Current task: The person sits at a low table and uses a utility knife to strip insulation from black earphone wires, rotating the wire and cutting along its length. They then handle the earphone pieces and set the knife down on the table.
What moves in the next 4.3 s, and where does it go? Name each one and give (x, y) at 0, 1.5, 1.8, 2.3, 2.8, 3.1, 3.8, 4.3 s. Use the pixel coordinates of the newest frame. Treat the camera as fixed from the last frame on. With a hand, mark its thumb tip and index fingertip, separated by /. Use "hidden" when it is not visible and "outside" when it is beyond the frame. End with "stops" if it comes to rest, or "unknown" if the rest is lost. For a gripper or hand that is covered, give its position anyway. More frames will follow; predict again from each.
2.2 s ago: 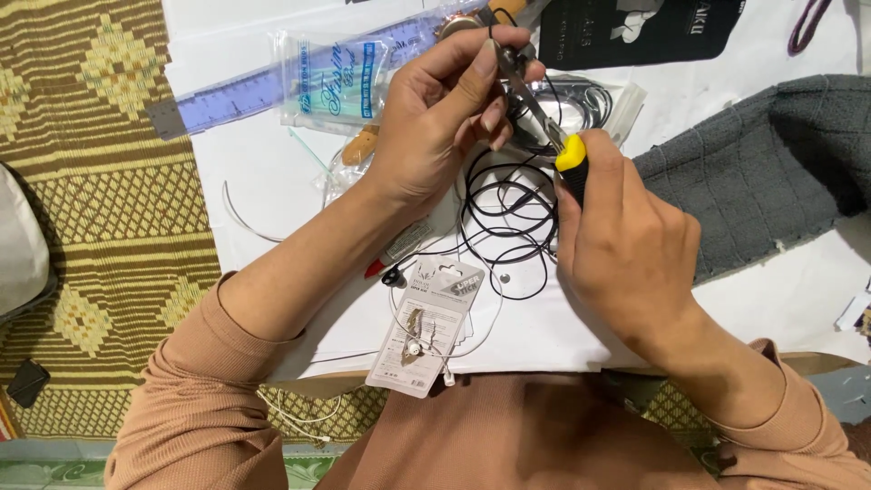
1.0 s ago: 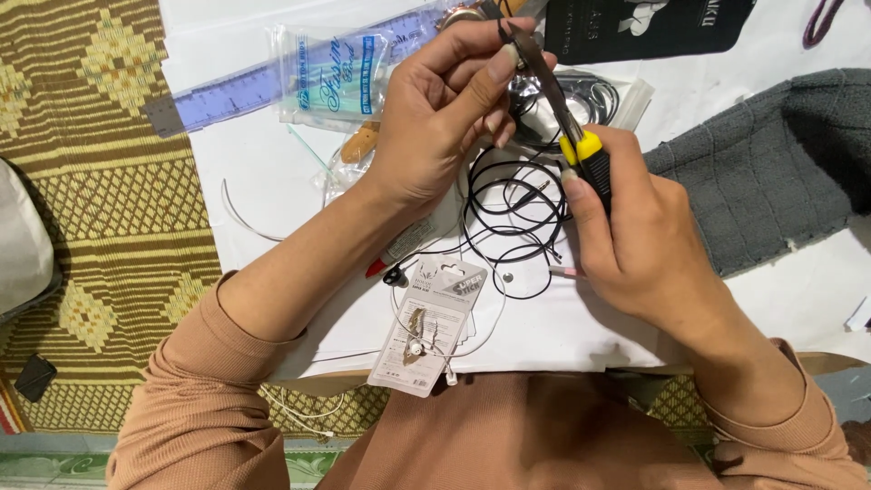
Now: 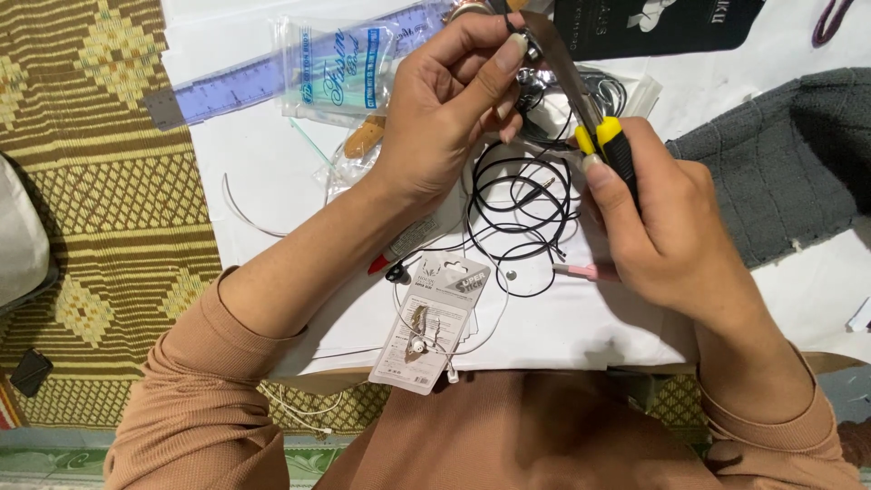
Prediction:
yellow and black utility knife: (600, 136) (584, 139) (581, 139) (579, 145) (576, 148) (586, 145) (589, 166) (576, 169)
black wired earphones: (528, 48) (541, 75) (542, 75) (540, 74) (538, 74) (545, 74) (538, 102) (527, 94)
left hand: (515, 61)/(532, 33) (534, 87)/(540, 81) (535, 86)/(538, 82) (535, 86)/(541, 79) (530, 86)/(536, 79) (536, 90)/(542, 61) (539, 113)/(529, 135) (534, 107)/(517, 147)
right hand: (597, 170)/(590, 170) (578, 165)/(575, 150) (570, 163)/(569, 150) (569, 168)/(549, 171) (574, 166)/(544, 178) (582, 165)/(556, 170) (605, 179)/(560, 201) (587, 184)/(551, 204)

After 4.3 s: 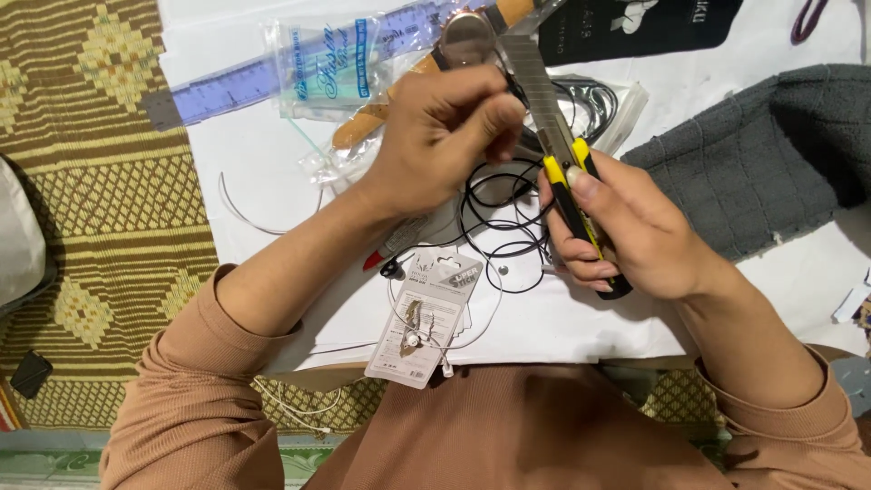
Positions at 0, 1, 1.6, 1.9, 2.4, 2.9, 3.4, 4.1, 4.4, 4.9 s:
yellow and black utility knife: (568, 166) (560, 166) (564, 161) (569, 161) (559, 166) (544, 166) (538, 166) (546, 163) (548, 161) (548, 172)
black wired earphones: (517, 93) (504, 78) (512, 81) (512, 77) (508, 84) (501, 82) (500, 89) (510, 90) (501, 83) (474, 82)
left hand: (524, 105)/(509, 145) (512, 91)/(501, 130) (516, 95)/(505, 129) (514, 91)/(507, 126) (503, 78)/(514, 111) (489, 72)/(526, 84) (490, 85)/(510, 116) (496, 84)/(533, 105) (486, 66)/(534, 83) (453, 48)/(498, 99)
right hand: (579, 180)/(544, 201) (570, 179)/(537, 203) (575, 182)/(541, 195) (578, 197)/(539, 193) (559, 197)/(526, 197) (534, 198)/(529, 194) (529, 198)/(509, 187) (554, 183)/(514, 196) (548, 187)/(519, 184) (546, 200)/(522, 187)

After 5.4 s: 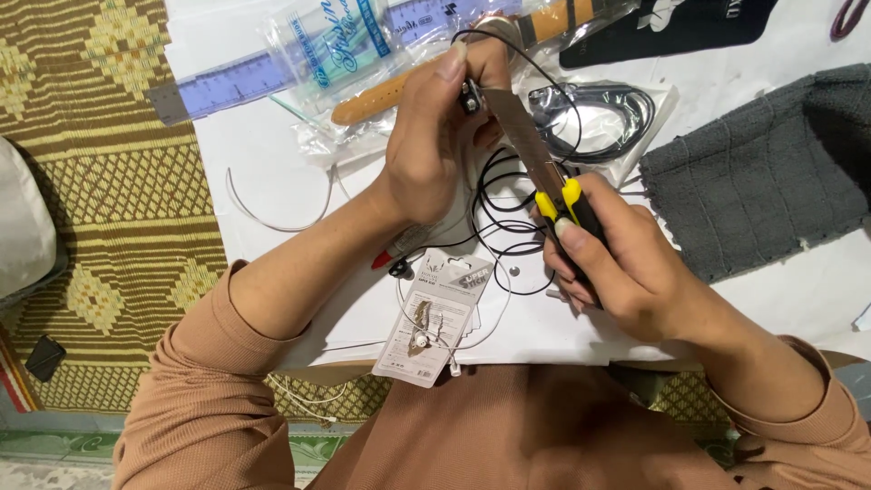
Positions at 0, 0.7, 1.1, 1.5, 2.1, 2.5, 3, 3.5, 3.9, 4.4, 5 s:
yellow and black utility knife: (559, 201) (559, 202) (558, 200) (556, 203) (553, 204) (551, 202) (552, 179) (553, 182) (549, 183) (549, 177) (544, 176)
black wired earphones: (470, 98) (471, 101) (473, 102) (473, 101) (484, 104) (485, 103) (502, 110) (496, 96) (486, 85) (495, 90) (476, 69)
left hand: (448, 60)/(495, 118) (453, 64)/(489, 122) (456, 67)/(487, 125) (560, 177)/(488, 131) (571, 177)/(504, 122) (575, 173)/(515, 109) (545, 137)/(538, 107) (516, 111)/(519, 117) (505, 97)/(521, 112) (514, 116)/(534, 114) (489, 83)/(503, 122)
right hand: (563, 235)/(541, 225) (563, 232)/(538, 227) (562, 230)/(546, 226) (561, 229)/(538, 223) (557, 227)/(519, 193) (554, 226)/(515, 188) (556, 205)/(530, 197) (558, 209)/(536, 209) (550, 208)/(531, 214) (547, 203)/(528, 206) (545, 201)/(516, 190)

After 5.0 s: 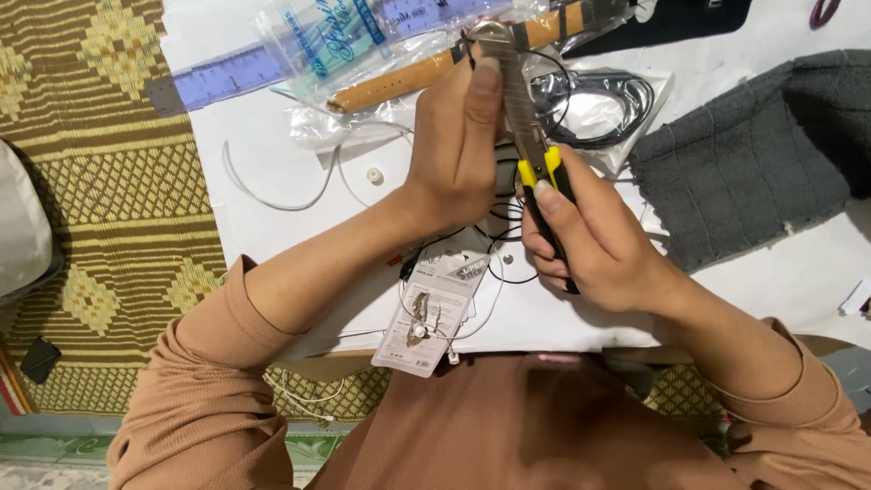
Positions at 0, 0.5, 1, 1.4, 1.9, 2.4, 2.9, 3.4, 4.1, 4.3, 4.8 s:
yellow and black utility knife: (540, 169) (553, 163) (554, 162) (554, 163) (550, 169) (549, 166) (547, 162) (547, 164) (564, 165) (570, 163) (580, 154)
black wired earphones: (472, 61) (510, 97) (509, 89) (511, 92) (505, 90) (487, 59) (497, 83) (501, 89) (520, 94) (529, 100) (540, 80)
left hand: (485, 74)/(500, 115) (525, 115)/(533, 140) (523, 102)/(530, 132) (532, 106)/(534, 134) (523, 104)/(526, 134) (500, 68)/(514, 99) (514, 92)/(525, 116) (522, 100)/(526, 124) (549, 112)/(557, 99) (506, 83)/(540, 118) (545, 98)/(534, 107)
right hand: (542, 194)/(513, 183) (552, 183)/(528, 191) (554, 186)/(530, 193) (552, 187)/(531, 192) (561, 183)/(526, 202) (548, 190)/(530, 193) (544, 186)/(531, 194) (544, 186)/(528, 195) (580, 175)/(538, 201) (589, 172)/(542, 196) (593, 166)/(545, 187)

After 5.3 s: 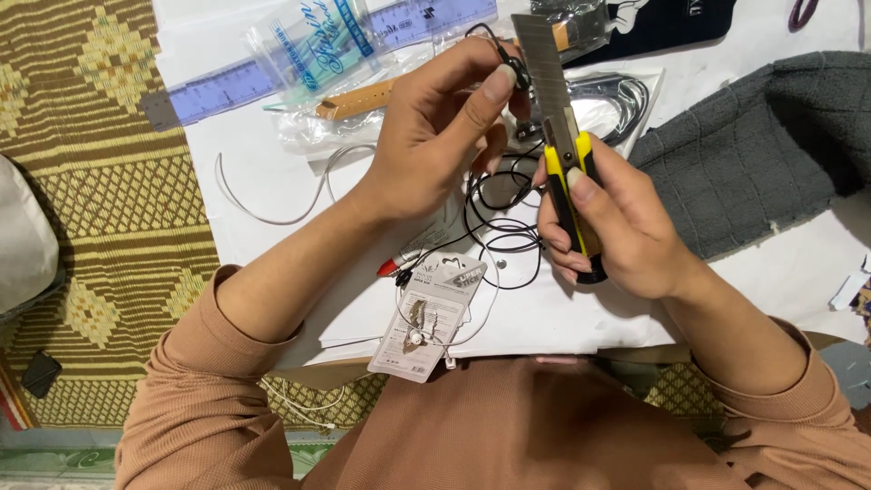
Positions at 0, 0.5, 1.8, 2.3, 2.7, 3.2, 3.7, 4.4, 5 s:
yellow and black utility knife: (568, 155) (571, 150) (569, 169) (569, 167) (569, 165) (571, 165) (569, 166) (576, 167) (578, 174)
black wired earphones: (519, 73) (524, 65) (478, 63) (477, 60) (480, 63) (479, 70) (483, 73) (482, 68) (481, 89)
left hand: (508, 85)/(526, 82) (513, 88)/(522, 57) (451, 46)/(507, 38) (451, 47)/(501, 32) (461, 50)/(503, 35) (472, 63)/(496, 39) (477, 64)/(498, 44) (472, 60)/(497, 37) (477, 76)/(481, 85)
right hand: (572, 179)/(538, 181) (570, 174)/(541, 172) (562, 195)/(540, 178) (564, 193)/(553, 185) (563, 192)/(550, 173) (572, 190)/(568, 180) (568, 193)/(559, 179) (583, 185)/(552, 200) (588, 197)/(562, 207)

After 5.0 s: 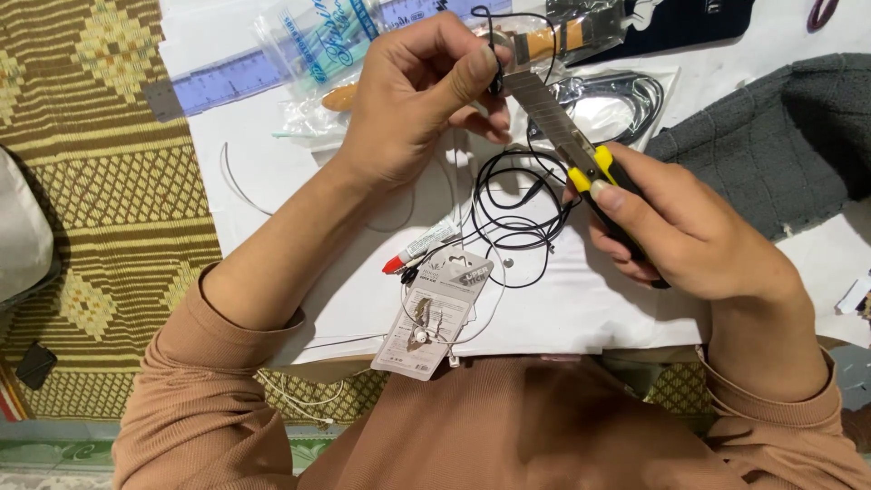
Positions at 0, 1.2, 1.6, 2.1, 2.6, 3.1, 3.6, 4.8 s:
yellow and black utility knife: (591, 170) (551, 172) (542, 173) (533, 164) (547, 161) (547, 163) (548, 161) (559, 152)
black wired earphones: (495, 79) (487, 49) (492, 45) (493, 38) (494, 30) (491, 34) (494, 40) (506, 38)
left hand: (492, 65)/(495, 75) (473, 37)/(471, 48) (480, 40)/(475, 44) (489, 45)/(470, 44) (488, 42)/(481, 41) (497, 46)/(474, 50) (502, 53)/(474, 54) (482, 37)/(506, 23)
right hand: (601, 194)/(573, 203) (560, 189)/(523, 202) (552, 188)/(513, 203) (543, 176)/(504, 198) (564, 169)/(517, 196) (559, 173)/(517, 199) (560, 171)/(518, 197) (561, 174)/(527, 183)

